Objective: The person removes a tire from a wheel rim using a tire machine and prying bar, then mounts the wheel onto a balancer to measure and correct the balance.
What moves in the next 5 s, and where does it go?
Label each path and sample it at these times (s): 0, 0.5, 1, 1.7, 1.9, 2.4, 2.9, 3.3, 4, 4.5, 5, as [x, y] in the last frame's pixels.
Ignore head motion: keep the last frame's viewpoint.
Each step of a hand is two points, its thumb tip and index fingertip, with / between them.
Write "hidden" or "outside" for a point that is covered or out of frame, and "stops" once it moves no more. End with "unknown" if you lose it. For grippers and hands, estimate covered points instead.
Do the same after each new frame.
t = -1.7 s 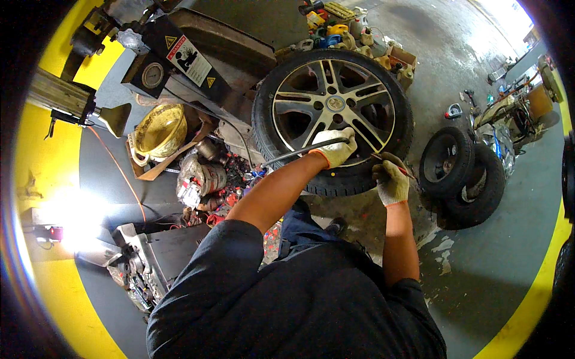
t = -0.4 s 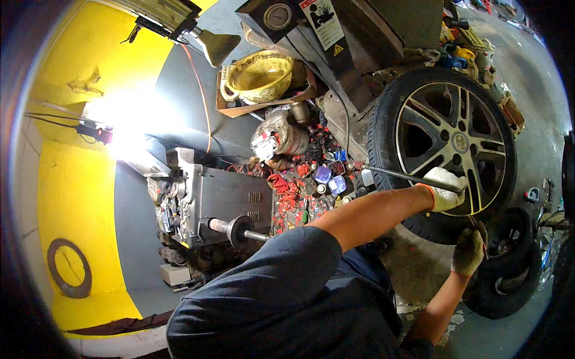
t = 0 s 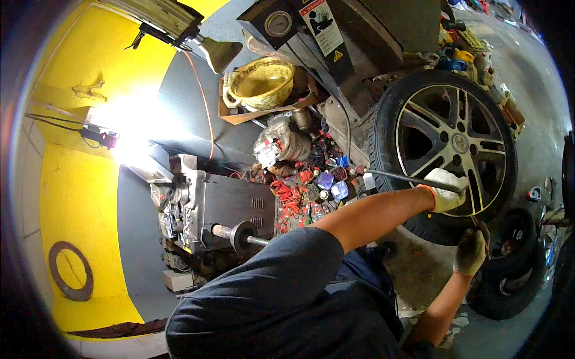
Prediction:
black air inflation hose: [409, 179] [401, 181] [398, 161] [405, 168] [405, 166] [384, 170] [387, 173] stops
red-handled valve core tool: [482, 239] [477, 222] [469, 202] hidden hidden hidden hidden hidden hidden hidden hidden
left hand: [460, 194]/[459, 188] [459, 197]/[455, 191] [440, 163]/[445, 161] [461, 195]/[463, 184] [458, 195]/[465, 175] [419, 158]/[419, 148] [424, 159]/[423, 155] [424, 159]/[422, 155] [415, 158]/[416, 155] [423, 160]/[422, 157] [424, 160]/[422, 157]
right hand: [478, 232]/[479, 222] [477, 224]/[476, 214] [455, 199]/[453, 196] [455, 193]/[451, 191] [468, 183]/[467, 177] [456, 185]/[458, 183] [456, 185]/[459, 181] [460, 189]/[461, 184] [449, 192]/[453, 188] [455, 191]/[459, 186] [459, 192]/[464, 184]

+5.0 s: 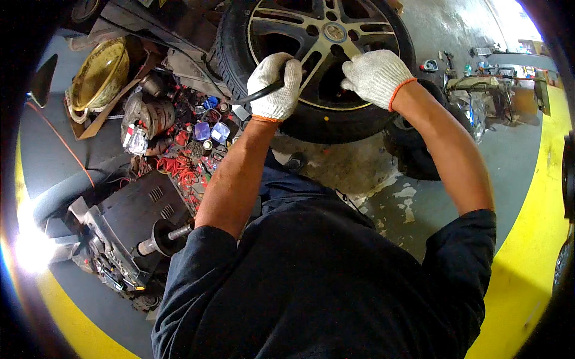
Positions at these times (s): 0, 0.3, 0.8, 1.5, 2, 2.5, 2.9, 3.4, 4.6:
black air inflation hose: [258, 94] [259, 93] [267, 70] [274, 94] [289, 108] [292, 109] [290, 110] [290, 111] [229, 68]
red-handled valve core tool: hidden hidden [374, 66] [380, 68] [398, 71] [397, 72] [395, 72] stops
left hand: [295, 63]/[292, 60] [296, 63]/[293, 60] [349, 72]/[327, 73] [352, 88]/[339, 93] [354, 88]/[340, 94] [354, 85]/[340, 93] [354, 86]/[340, 93] [354, 86]/[340, 94] [275, 45]/[268, 56]
right hand: [352, 83]/[354, 73] [349, 84]/[353, 75] [381, 68]/[386, 74] [389, 82]/[391, 78] [389, 86]/[393, 76] [389, 86]/[394, 78] [388, 86]/[392, 77] [387, 85]/[391, 77] [381, 83]/[386, 75]

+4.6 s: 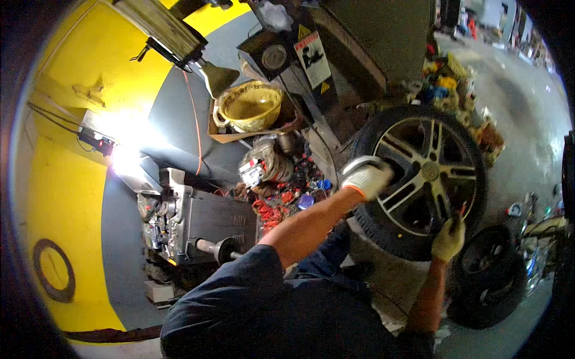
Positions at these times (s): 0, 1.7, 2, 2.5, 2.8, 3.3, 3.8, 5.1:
black air inflation hose: [352, 168] [313, 116] [313, 116] [313, 116] hidden hidden hidden hidden
red-handled valve core tool: [463, 210] [454, 196] [262, 283] [203, 263] [181, 238] hidden hidden [168, 248]
left hand: [388, 168]/[381, 174] [317, 231]/[319, 227] [272, 275]/[283, 276] [238, 309]/[243, 306] [259, 348]/[267, 350] [192, 315]/[194, 314] [164, 304]/[166, 301] [188, 321]/[186, 322]
right hand: [452, 219]/[458, 213] [450, 192]/[454, 190] [279, 272]/[276, 267] [206, 268]/[209, 266] [181, 244]/[185, 239] [186, 236]/[191, 229] [202, 232]/[206, 234] [148, 253]/[150, 246]

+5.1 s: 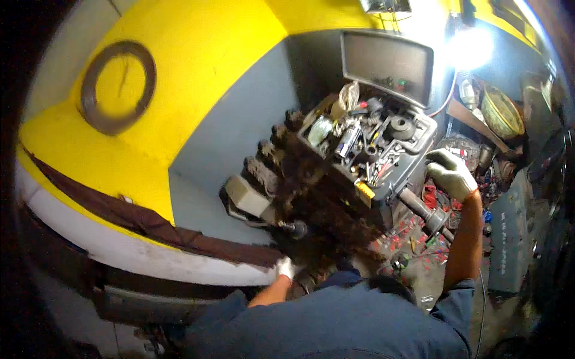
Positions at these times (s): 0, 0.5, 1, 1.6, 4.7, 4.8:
left hand: [292, 262]/[287, 261] [317, 210]/[322, 213] [305, 145]/[312, 150] [305, 139]/[310, 142] [462, 296]/[458, 299] [458, 291]/[455, 295]
right hand: [431, 167]/[430, 159] [436, 165]/[435, 158] [394, 197]/[397, 199] [385, 195]/[388, 197] unknown

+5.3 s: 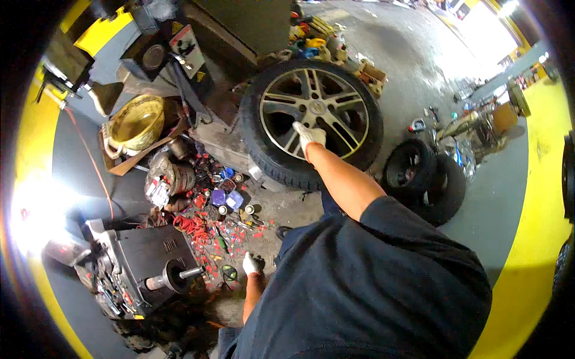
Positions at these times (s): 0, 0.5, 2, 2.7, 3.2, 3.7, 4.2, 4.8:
alloy wheel with black tire: [313, 120] [315, 125] [220, 279] [153, 285] [143, 292] [183, 288] [190, 284] [180, 284]
small metal centering cone: [116, 297] [116, 297] [116, 297] [116, 297] [116, 297] [115, 291] [106, 279] [97, 266]
left hand: [247, 251]/[253, 253] [264, 296]/[265, 297] [197, 311]/[200, 293] [155, 294]/[161, 288] [153, 294]/[152, 279] [156, 276]/[159, 263] [158, 284]/[165, 273] [148, 290]/[158, 282]
right hand: [295, 122]/[312, 133] [299, 122]/[310, 130] [237, 262]/[238, 262] [205, 264]/[219, 257] [229, 240]/[239, 242] [113, 283]/[114, 269] [108, 276]/[108, 270] [101, 257]/[99, 248]

